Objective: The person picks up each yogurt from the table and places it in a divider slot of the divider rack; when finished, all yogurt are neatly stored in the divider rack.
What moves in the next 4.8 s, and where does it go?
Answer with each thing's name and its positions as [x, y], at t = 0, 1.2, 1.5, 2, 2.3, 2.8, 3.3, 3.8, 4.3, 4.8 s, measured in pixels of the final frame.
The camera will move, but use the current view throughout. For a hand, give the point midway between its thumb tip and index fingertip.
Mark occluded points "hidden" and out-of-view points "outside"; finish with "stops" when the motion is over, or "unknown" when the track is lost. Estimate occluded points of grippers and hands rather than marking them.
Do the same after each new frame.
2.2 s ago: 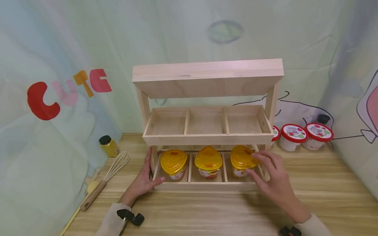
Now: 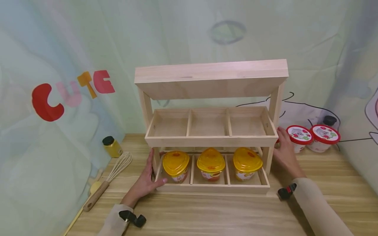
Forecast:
white yogurt cup with red lid: [278, 139] [279, 135] [282, 131] [287, 127] [293, 122] [300, 117] [300, 114] [287, 112] [262, 109] [228, 108]
right hand: [260, 137] [263, 135] [266, 133] [273, 129] [280, 125] [288, 120] [288, 118] [276, 115] [252, 113] [220, 113]

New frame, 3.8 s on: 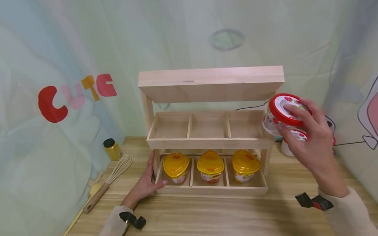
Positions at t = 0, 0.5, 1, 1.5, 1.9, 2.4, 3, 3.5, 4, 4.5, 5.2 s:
white yogurt cup with red lid: [283, 114] [260, 111] [228, 111] [207, 114] [191, 114] [176, 114] [172, 116] [171, 120] stops
right hand: [273, 118] [250, 115] [220, 115] [197, 119] [182, 120] [167, 119] [164, 121] [163, 125] [163, 124] [175, 121] [212, 125]

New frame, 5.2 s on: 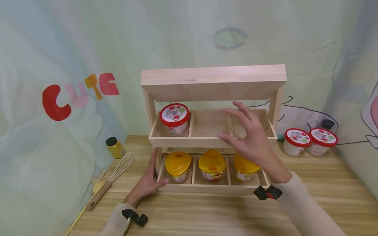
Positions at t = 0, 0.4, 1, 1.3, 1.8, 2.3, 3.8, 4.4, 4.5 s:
right hand: [214, 124] [235, 121] [263, 118] [269, 119] [283, 121] [288, 129] [282, 139] stops

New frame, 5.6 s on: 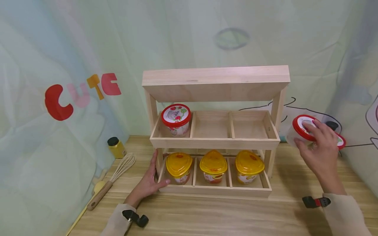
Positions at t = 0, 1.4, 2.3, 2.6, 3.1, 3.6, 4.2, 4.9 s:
white yogurt cup with red lid: [303, 131] [295, 121] [251, 116] [239, 114] [219, 116] [212, 116] [210, 119] [209, 119]
right hand: [291, 132] [284, 125] [240, 122] [228, 120] [208, 122] [202, 121] [200, 124] [198, 124]

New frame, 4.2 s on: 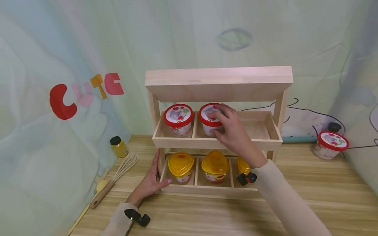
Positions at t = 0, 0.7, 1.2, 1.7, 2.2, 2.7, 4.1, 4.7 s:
right hand: [202, 124] [201, 124] [205, 122] [230, 122] [259, 124] [281, 129] [313, 139] [319, 142]

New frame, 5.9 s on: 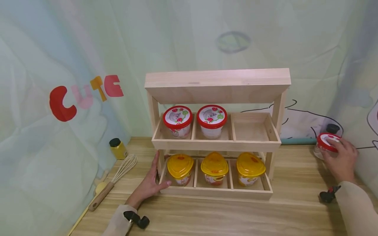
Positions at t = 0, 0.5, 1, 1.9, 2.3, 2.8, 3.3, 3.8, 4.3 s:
white yogurt cup with red lid: [327, 146] [332, 144] [331, 141] [330, 129] [324, 125] [301, 123] [278, 121] [265, 120] [254, 121]
right hand: [317, 145] [321, 143] [320, 141] [320, 129] [315, 127] [291, 130] [269, 127] [257, 126] [246, 127]

